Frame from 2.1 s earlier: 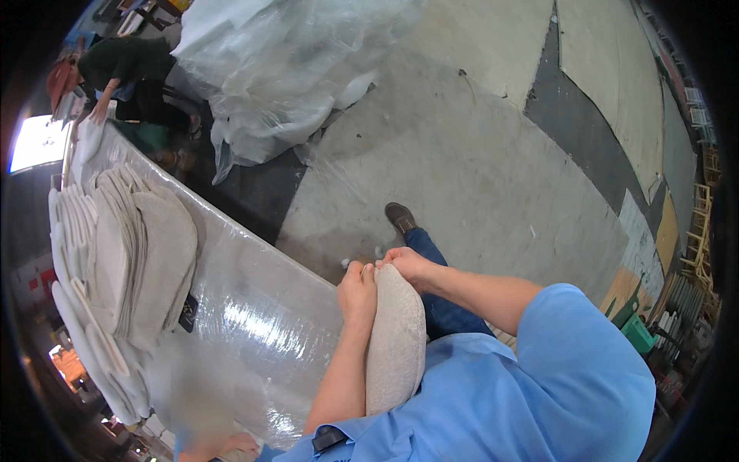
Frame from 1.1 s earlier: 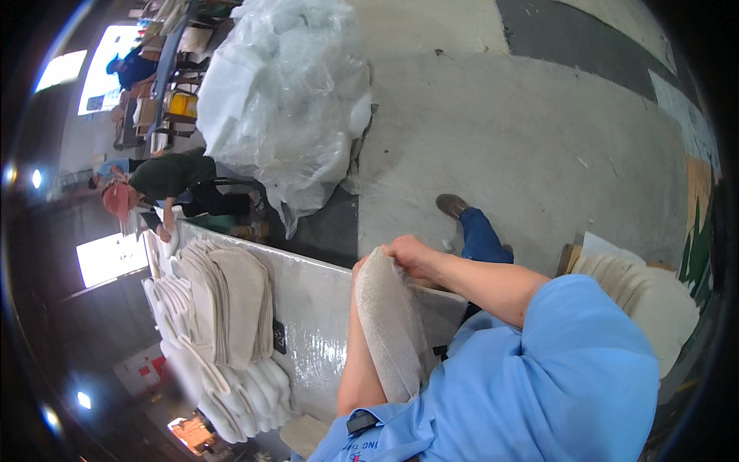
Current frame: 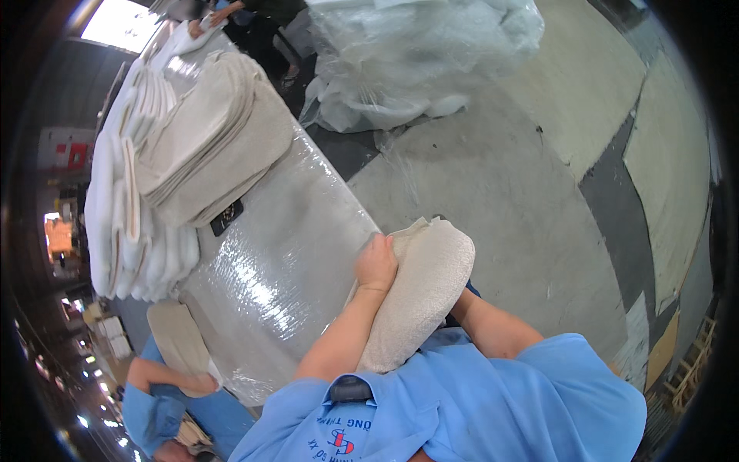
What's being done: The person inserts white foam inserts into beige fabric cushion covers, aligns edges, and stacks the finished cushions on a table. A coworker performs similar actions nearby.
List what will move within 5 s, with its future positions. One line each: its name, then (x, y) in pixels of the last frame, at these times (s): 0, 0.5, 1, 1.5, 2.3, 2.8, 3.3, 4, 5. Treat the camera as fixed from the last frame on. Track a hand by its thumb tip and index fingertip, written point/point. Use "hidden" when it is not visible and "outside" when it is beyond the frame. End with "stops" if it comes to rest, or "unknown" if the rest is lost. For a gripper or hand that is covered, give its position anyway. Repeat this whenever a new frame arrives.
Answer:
beige fabric cushion cover with foam insert: (416, 295) (418, 293) (390, 292) (401, 291) (389, 298) (403, 299) (423, 308) (434, 314) (419, 316)
left hand: (391, 237)/(383, 244) (397, 252)/(386, 259) (402, 247)/(388, 258) (403, 232)/(390, 241) (400, 248)/(386, 255) (434, 234)/(421, 240) (432, 237)/(422, 245) (432, 248)/(423, 262) (422, 251)/(427, 248)
right hand: (441, 241)/(417, 245) (436, 248)/(415, 256) (436, 247)/(423, 252) (456, 247)/(432, 249) (422, 254)/(416, 263) (446, 250)/(427, 257) (449, 252)/(433, 261) (432, 246)/(438, 254) (411, 266)/(413, 268)

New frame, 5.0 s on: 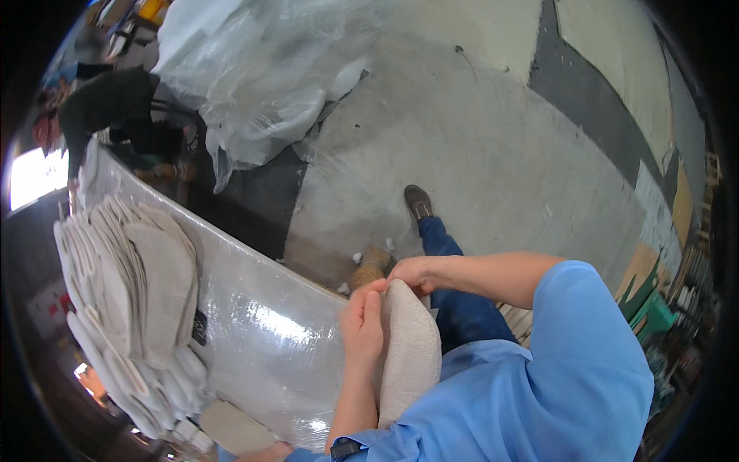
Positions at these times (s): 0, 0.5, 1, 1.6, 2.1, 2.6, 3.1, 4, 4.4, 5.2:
beige fabric cushion cover with foam insert: (409, 350) (381, 353) (387, 359) (380, 365) (363, 395) (269, 390) (329, 379) (368, 325) (381, 320) (364, 342)
left hand: (376, 295)/(382, 283) (361, 307)/(373, 294) (356, 306)/(349, 283) (338, 347)/(344, 327) (321, 418)/(319, 404) (272, 389)/(272, 359) (311, 354)/(331, 337) (328, 298)/(338, 299) (325, 298)/(328, 302) (336, 289)/(343, 291)
right hand: (383, 291)/(385, 293) (374, 289)/(377, 293) (389, 270)/(373, 289) (382, 270)/(381, 268) (395, 377)/(362, 373) (333, 438)/(303, 414) (333, 373)/(334, 347) (381, 268)/(369, 273) (383, 263)/(375, 263) (395, 255)/(381, 276)

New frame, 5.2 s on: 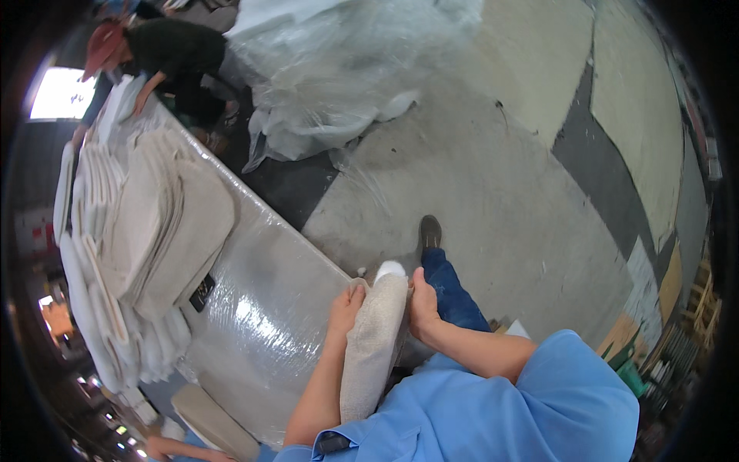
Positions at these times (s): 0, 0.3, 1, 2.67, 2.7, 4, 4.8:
beige fabric cushion cover with foam insert: (373, 341) (369, 342) (377, 339) (365, 350) (364, 351) (397, 331) (435, 341)
left hand: (360, 285)/(363, 290) (342, 286)/(343, 299) (380, 254)/(404, 278) (402, 278)/(383, 279) (404, 281)/(382, 281) (402, 259)/(393, 277) (438, 267)/(435, 276)
right hand: (420, 268)/(402, 284) (414, 267)/(404, 290) (400, 287)/(396, 284) (396, 305)/(395, 304) (393, 307)/(393, 307) (402, 256)/(394, 273) (438, 259)/(427, 271)

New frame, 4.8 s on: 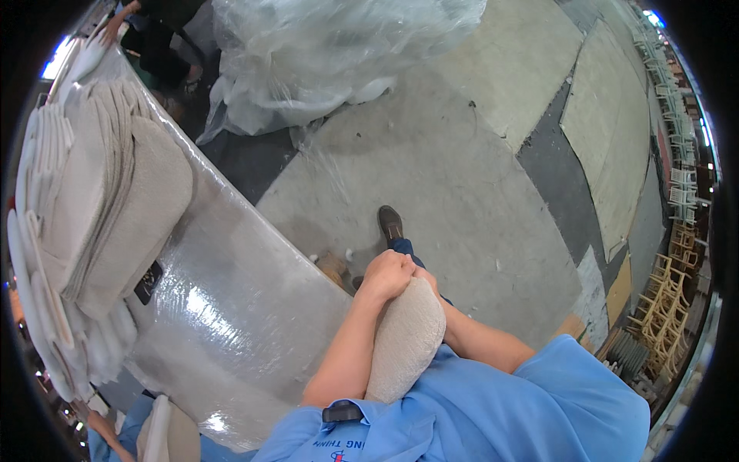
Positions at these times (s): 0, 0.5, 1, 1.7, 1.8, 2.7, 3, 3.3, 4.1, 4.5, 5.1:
beige fabric cushion cover with foam insert: (405, 337) (414, 338) (402, 338) (375, 341) (361, 342) (410, 333) (412, 331) (391, 337) (384, 349) (384, 349) (371, 362)
left hand: (412, 261)/(406, 270) (396, 268)/(393, 277) (392, 262)/(383, 275) (369, 269)/(370, 277) (361, 284)/(361, 284) (374, 279)/(370, 283) (372, 273)/(368, 282) (367, 307)/(364, 305) (333, 347)/(330, 343) (329, 344)/(325, 345) (324, 391)/(312, 385)
right hand: (408, 252)/(396, 264) (384, 277)/(387, 284) (382, 254)/(382, 276) (376, 254)/(369, 275) (388, 252)/(377, 276) (396, 264)/(392, 274) (386, 270)/(393, 277) (384, 266)/(390, 274) (349, 308)/(357, 290) (342, 311)/(353, 292) (343, 315)/(334, 292)

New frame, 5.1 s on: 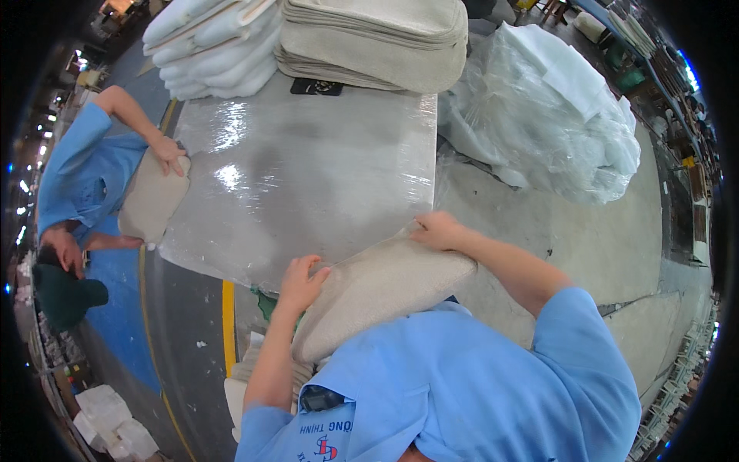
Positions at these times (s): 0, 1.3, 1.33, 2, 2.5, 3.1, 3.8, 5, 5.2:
beige fabric cushion cover with foam insert: (381, 289) (373, 296) (373, 297) (382, 279) (397, 256) (402, 250) (407, 244) (411, 242) (403, 242)
left hand: (327, 272)/(319, 262) (304, 330)/(301, 321) (306, 329)/(302, 321) (330, 285)/(321, 267) (418, 261)/(428, 212) (408, 284)/(396, 238) (396, 260)/(385, 223) (380, 259)/(375, 223) (382, 260)/(377, 224)
right hand: (408, 240)/(412, 226) (445, 273)/(438, 255) (444, 273)/(437, 256) (455, 248)/(446, 243) (429, 244)/(421, 245) (435, 238)/(420, 243) (447, 235)/(446, 231) (449, 234)/(442, 230) (431, 232)/(429, 230)

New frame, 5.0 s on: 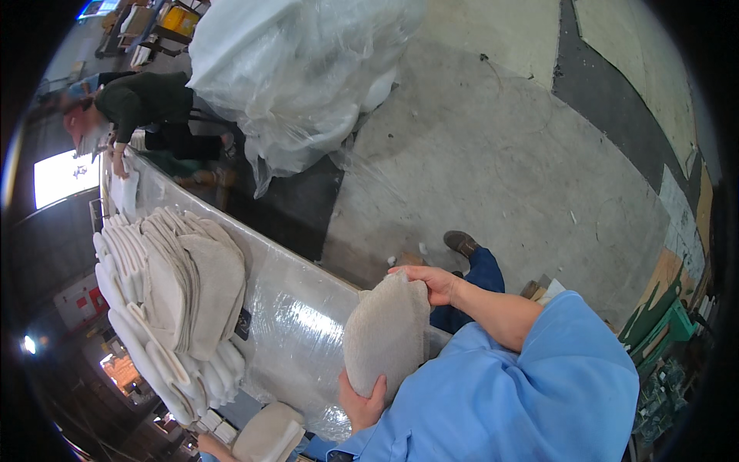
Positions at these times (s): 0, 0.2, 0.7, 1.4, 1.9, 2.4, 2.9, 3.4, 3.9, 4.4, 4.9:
beige fabric cushion cover with foam insert: (386, 333) (385, 333) (386, 332) (392, 389) (399, 394) (407, 373) (411, 367) (397, 391) (392, 358) (395, 340) (393, 343)
left hand: (382, 379)/(354, 365) (383, 380)/(354, 366) (383, 379)/(355, 366) (360, 355)/(363, 336) (340, 369)/(342, 364) (414, 400)/(415, 396) (426, 372)/(431, 367) (406, 408)/(398, 412) (357, 293)/(360, 280) (396, 268)/(397, 272) (409, 273)/(396, 278)
right hand: (401, 269)/(395, 274) (396, 276)/(393, 277) (410, 269)/(407, 269) (354, 364)/(337, 372) (383, 376)/(363, 376) (370, 359)/(369, 351) (372, 363)/(376, 353) (384, 366)/(376, 366) (393, 399)/(381, 399) (421, 266)/(417, 275) (411, 262)/(404, 277)

